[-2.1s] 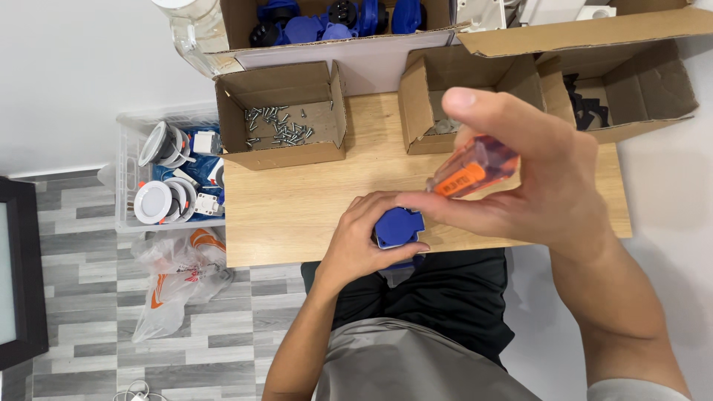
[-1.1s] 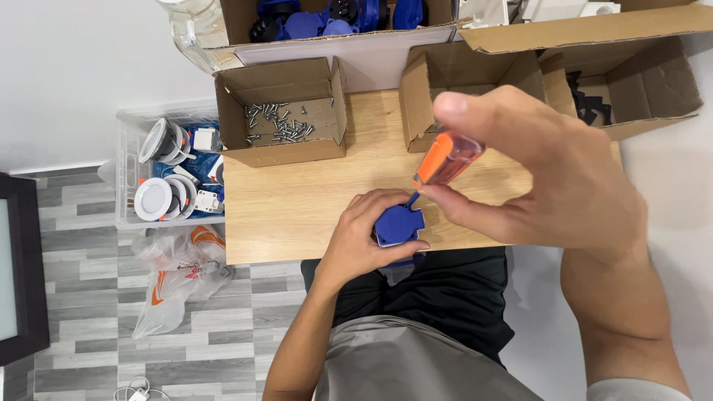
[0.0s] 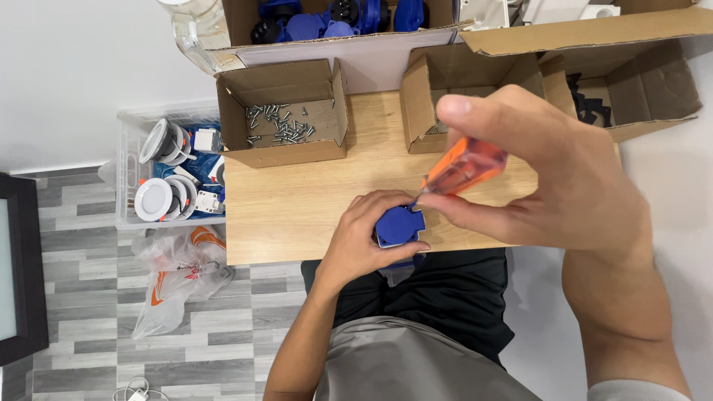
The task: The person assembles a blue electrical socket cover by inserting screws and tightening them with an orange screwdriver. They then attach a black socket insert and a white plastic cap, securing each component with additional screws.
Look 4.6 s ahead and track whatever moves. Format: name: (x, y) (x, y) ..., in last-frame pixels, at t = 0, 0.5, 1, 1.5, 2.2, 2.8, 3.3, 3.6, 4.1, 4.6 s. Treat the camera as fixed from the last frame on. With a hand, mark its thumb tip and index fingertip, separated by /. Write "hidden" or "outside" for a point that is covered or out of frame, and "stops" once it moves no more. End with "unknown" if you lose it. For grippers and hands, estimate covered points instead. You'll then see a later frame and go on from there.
orange-handled screwdriver: (457, 172) (460, 179) (461, 172) (459, 186) (463, 176) (457, 194) (459, 185) (454, 191) (459, 180) (444, 187)
right hand: (429, 194)/(450, 110) (421, 207)/(448, 125) (438, 191)/(465, 108) (396, 203)/(451, 136) (415, 200)/(453, 108) (459, 211)/(433, 137) (399, 201)/(445, 123) (404, 209)/(441, 141) (435, 209)/(456, 130) (403, 204)/(436, 146)

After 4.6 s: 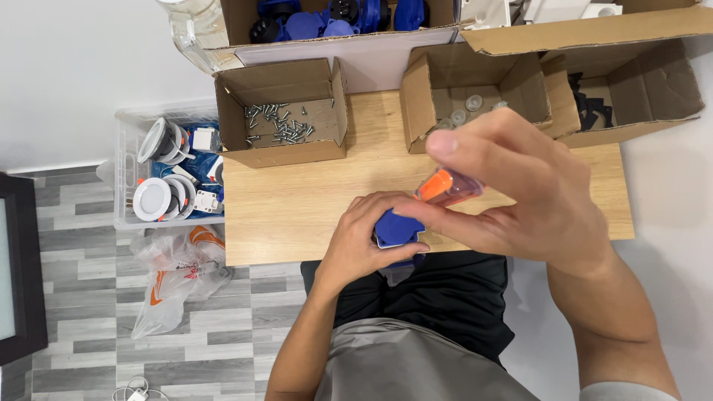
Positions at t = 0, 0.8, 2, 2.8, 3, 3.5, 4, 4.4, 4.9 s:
orange-handled screwdriver: (444, 188) (449, 197) (361, 107) (376, 98) (466, 119) (515, 212) (513, 220) (518, 229) (513, 226)
small silver screw: hidden hidden hidden hidden (312, 129) (353, 213) (352, 224) (354, 233) (353, 231)
left hand: (427, 250)/(413, 208) (428, 251)/(413, 206) (423, 252)/(410, 206) (422, 255)/(407, 208) (418, 259)/(402, 203) (364, 230)/(348, 203) (353, 230)/(345, 223) (346, 235)/(343, 233) (352, 236)/(348, 232)
right hand: (403, 204)/(436, 147) (422, 228)/(438, 156) (339, 123)/(350, 84) (363, 109)/(382, 70) (473, 117)/(568, 89) (548, 213)/(620, 196) (547, 223)/(616, 205) (554, 230)/(621, 212) (547, 229)/(615, 210)

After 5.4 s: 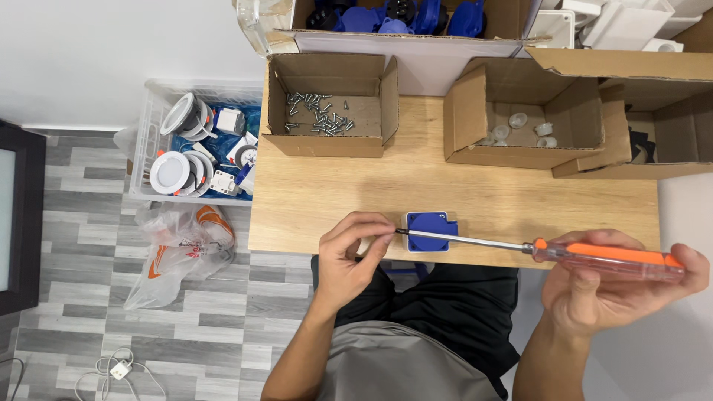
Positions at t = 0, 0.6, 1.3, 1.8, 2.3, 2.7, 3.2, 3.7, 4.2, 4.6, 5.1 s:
orange-handled screwdriver: (557, 252) (567, 275) (620, 288) (577, 260) (559, 262) (550, 254) (559, 245) (560, 260) (571, 251) (555, 254) (564, 249)
small silver screw: (393, 231) (401, 256) (459, 257) (450, 247) hidden hidden hidden hidden hidden hidden hidden
left hand: (390, 235)/(393, 230) (401, 259)/(398, 257) (419, 262)/(419, 256) (442, 241)/(454, 236) (469, 251)/(481, 235) (481, 256)/(478, 241) (475, 246)/(485, 239) (468, 245)/(485, 240) (463, 238)/(483, 238) stops
right hand: (585, 262)/(671, 253) (597, 295)/outside (647, 306)/(627, 258) (657, 253)/(556, 234) (495, 276)/(584, 241) (506, 266)/(588, 207) (536, 265)/(628, 203) (492, 269)/(575, 227) (557, 276)/(606, 224) (496, 266)/(579, 226) (524, 272)/(610, 216)

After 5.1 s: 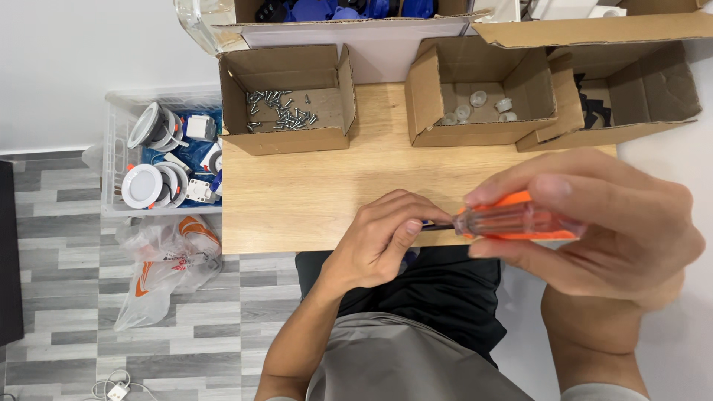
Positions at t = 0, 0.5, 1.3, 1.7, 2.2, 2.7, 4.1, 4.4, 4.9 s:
orange-handled screwdriver: (507, 221) (512, 233) (510, 242) (513, 249) (513, 264) (511, 234) (508, 228) (500, 230) (499, 231)
left hand: (417, 223)/(447, 219) (416, 222)/(442, 220) (417, 224)/(442, 221) (415, 224)/(445, 223) (416, 224)/(443, 222) (419, 225)/(445, 222) (422, 240)/(415, 198) (422, 241)/(415, 199) (424, 246)/(416, 201)
right hand: (478, 247)/(539, 183) (445, 245)/(530, 225) (448, 247)/(523, 210) (448, 241)/(494, 236) (540, 253)/(474, 247) (448, 249)/(519, 185) (444, 230)/(518, 162) (417, 236)/(498, 201) (490, 247)/(515, 171)

